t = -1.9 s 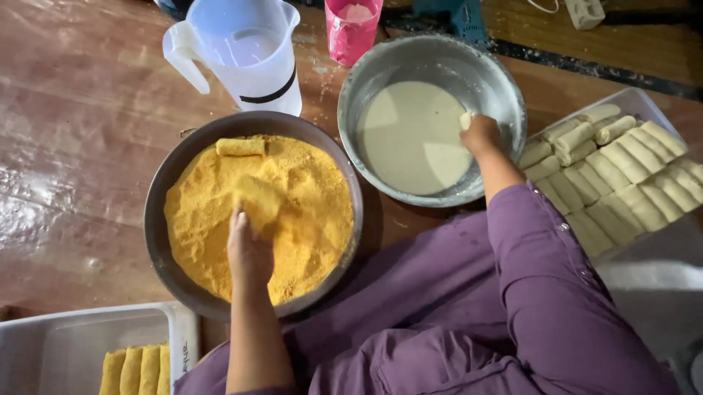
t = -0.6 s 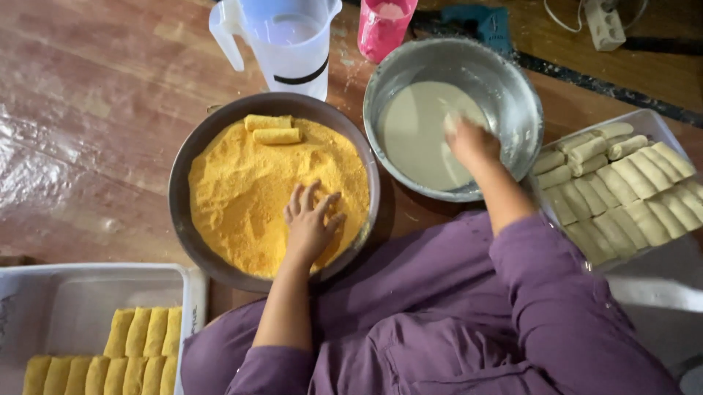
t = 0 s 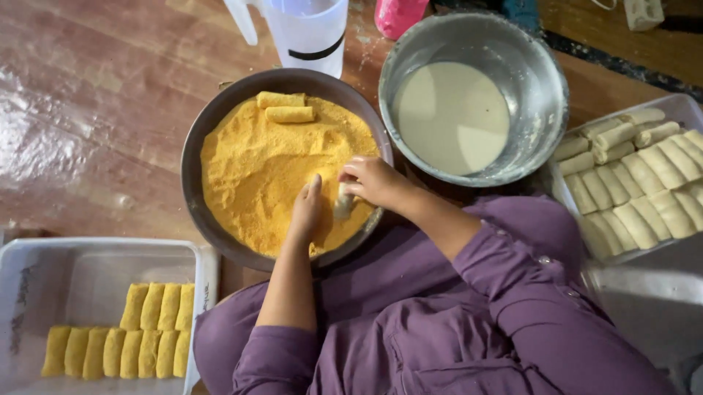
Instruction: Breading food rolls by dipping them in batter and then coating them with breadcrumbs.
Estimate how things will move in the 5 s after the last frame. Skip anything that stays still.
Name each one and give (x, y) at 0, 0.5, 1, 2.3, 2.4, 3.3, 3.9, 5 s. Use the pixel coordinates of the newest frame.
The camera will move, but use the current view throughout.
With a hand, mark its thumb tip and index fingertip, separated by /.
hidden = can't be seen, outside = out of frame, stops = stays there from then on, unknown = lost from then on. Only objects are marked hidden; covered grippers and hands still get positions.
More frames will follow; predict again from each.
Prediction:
food roll: (344, 200) (318, 184) (313, 196) (270, 128) stops
food roll: hidden hidden hidden (457, 126) (453, 131) (344, 204) (329, 196) (301, 174)
left hand: (313, 182)/(317, 189) (340, 191)/(317, 176) (317, 178)/(310, 171) (362, 201)/(357, 179) (369, 207)/(360, 186) (324, 176)/(325, 192) (306, 182)/(283, 181) (300, 162)/(303, 161)
right hand: (342, 191)/(342, 180) (589, 137)/(601, 128) (634, 167)/(663, 159) (460, 105)/(441, 119) (440, 128)/(442, 126) (355, 185)/(354, 180) (598, 175)/(602, 169) (486, 129)/(493, 113)

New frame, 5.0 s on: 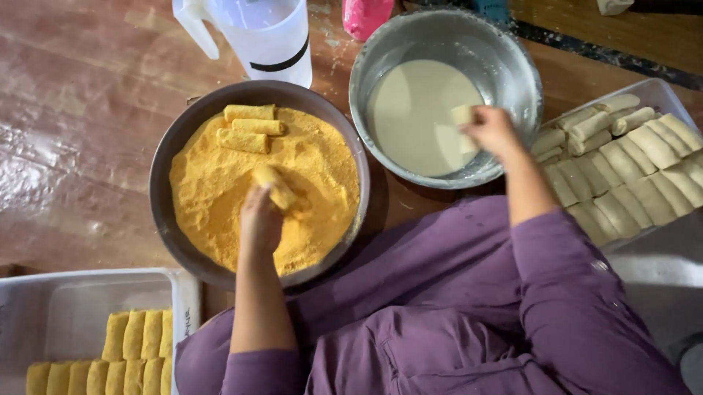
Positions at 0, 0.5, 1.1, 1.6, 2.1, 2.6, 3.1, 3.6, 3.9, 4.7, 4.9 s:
food roll: (275, 188) (226, 157) stops
food roll: (465, 128) (431, 136) (461, 110) (334, 196) (299, 208) (300, 212) (227, 189) (202, 177) stops
food roll: hidden hidden hidden hidden hidden (630, 115) (438, 131) (438, 123) (452, 110) (314, 208) (288, 209)
left hand: (269, 179)/(274, 176) (309, 218)/(269, 212) (322, 213)/(294, 198) (299, 196)/(290, 201) (316, 200)/(290, 190) (309, 203)/(290, 209) (238, 188)/(228, 190) (294, 194)/(283, 180) (331, 210)/(318, 199) (329, 226)/(307, 204) (311, 201)/(290, 195)
right hand: (462, 130)/(468, 114) (420, 123)/(427, 118) (442, 119)/(457, 100) (342, 194)/(337, 180) (584, 118)/(576, 112) (622, 119)/(646, 111) (436, 135)/(438, 121) (425, 109)/(424, 114) (440, 106)/(446, 90) (451, 117)/(451, 113) (554, 156)/(550, 148)

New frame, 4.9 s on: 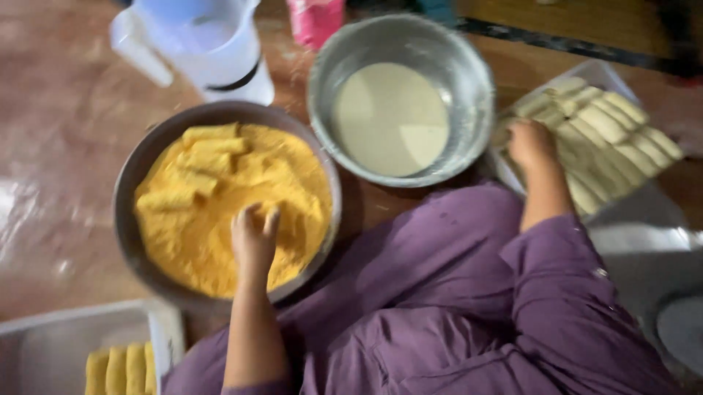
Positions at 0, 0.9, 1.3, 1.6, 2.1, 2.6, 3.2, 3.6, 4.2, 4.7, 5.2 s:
food roll: (261, 223) (259, 210) (253, 166) stops
food roll: hidden (411, 125) (385, 142) (390, 122) (411, 134) (301, 218) (276, 225) (271, 216) (207, 230) (200, 231) (220, 234)
food roll: hidden hidden hidden hidden hidden hidden hidden (519, 88) (389, 137) (383, 128) (398, 132)
left hand: (280, 212)/(259, 208) (276, 217)/(263, 224) (234, 203)/(223, 194) (280, 208)/(272, 199) (274, 227)/(246, 218) (299, 231)/(284, 222) (259, 232)/(243, 217) (282, 226)/(263, 234) (215, 222)/(234, 228) (227, 205)/(234, 198) (212, 219)/(199, 247)
right hand: (512, 140)/(508, 132) (406, 127)/(411, 116) (376, 134)/(378, 133) (386, 106)/(375, 120) (403, 133)/(414, 125) (314, 180)/(312, 176) (551, 132)/(539, 124) (521, 83)/(531, 68) (383, 129)/(383, 128) (369, 120)/(370, 129) (392, 135)/(400, 128)

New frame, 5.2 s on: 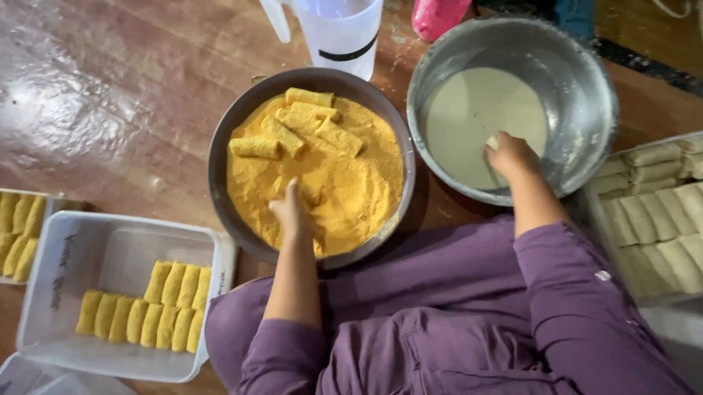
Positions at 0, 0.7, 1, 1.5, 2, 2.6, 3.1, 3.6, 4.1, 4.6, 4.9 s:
food roll: (297, 193) (270, 184) stops
food roll: (493, 144) (490, 138) (503, 126) (503, 158) (376, 225) (369, 208) (355, 202) (345, 185) (284, 132) (311, 84) (311, 84)
food roll: hidden hidden hidden hidden hidden hidden hidden (640, 111) (495, 138) (494, 129) (503, 124)
left hand: (298, 178)/(277, 200) (328, 175)/(322, 185) (339, 174)/(332, 159) (349, 238)/(313, 226) (395, 238)/(356, 228) (356, 199)/(349, 201) (356, 204)/(339, 191) (367, 188)/(359, 195) (299, 157)/(269, 146) (397, 206)/(393, 181) (361, 196)/(339, 184)
right hand: (486, 146)/(496, 141) (483, 139)/(492, 139) (496, 122)/(503, 115) (505, 160)/(503, 147) (387, 215)/(384, 212) (670, 168)/(663, 158) (656, 183)/(656, 166) (650, 98)/(653, 104) (490, 138)/(495, 124) (476, 120)/(482, 119) (500, 129)/(515, 128)

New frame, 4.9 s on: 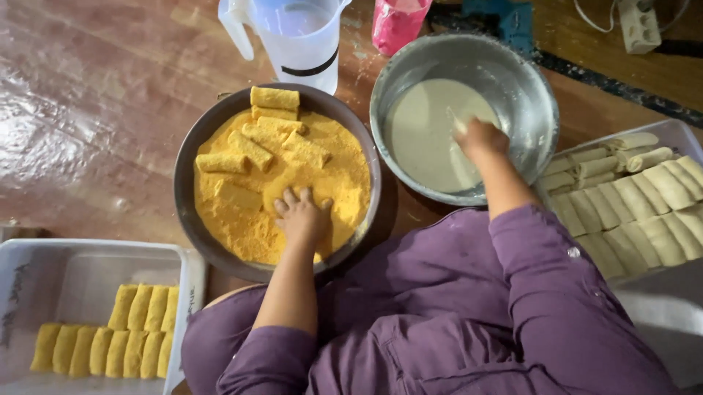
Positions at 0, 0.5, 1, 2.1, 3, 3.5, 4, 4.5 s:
food roll: (459, 128) (348, 200) (309, 193) (252, 183) stops
food roll: hidden hidden hidden (550, 86) (454, 127) (442, 130) (463, 124) (466, 122)
left hand: (331, 201)/(309, 191) (318, 187)/(308, 193) (320, 199)/(310, 204) (301, 190)/(298, 199) (272, 102)/(270, 91) (302, 190)/(303, 182) (313, 190)/(311, 185) (312, 190)/(312, 185)
right hand: (456, 132)/(470, 132) (353, 195)/(347, 183) (555, 111)/(554, 106) (574, 79)/(562, 82) (448, 116)/(456, 114) (444, 117)/(435, 120) (451, 115)/(454, 117) (451, 120)/(470, 108)

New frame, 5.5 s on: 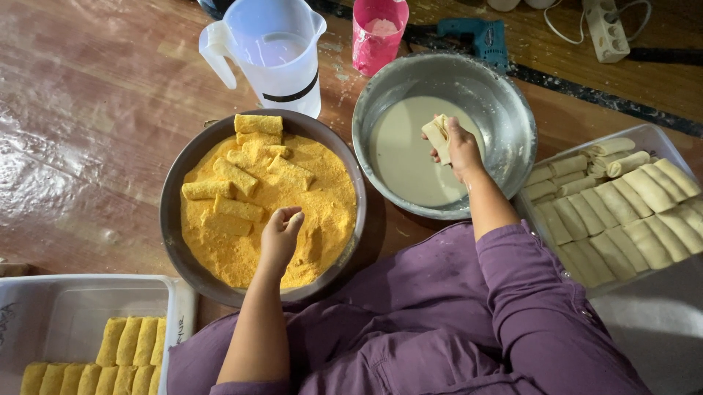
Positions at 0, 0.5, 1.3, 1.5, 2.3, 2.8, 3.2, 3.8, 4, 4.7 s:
food roll: (439, 138) (438, 140) (441, 140) (441, 138) (435, 141) (446, 139) stops
left hand: (301, 216)/(299, 212) (303, 217)/(301, 212) (306, 219)/(304, 214) (307, 219)/(304, 214) (311, 222)/(306, 216) (312, 223)/(306, 216) (314, 223)/(307, 216) stops
right hand: (453, 117)/(436, 117) (443, 120)/(437, 117) (464, 114)/(439, 116) (460, 115)/(443, 107) (429, 138)/(430, 112) (447, 119)/(440, 120) (448, 124)/(445, 119) (437, 135)/(447, 129) (462, 116)/(446, 123) (463, 121)/(448, 124)

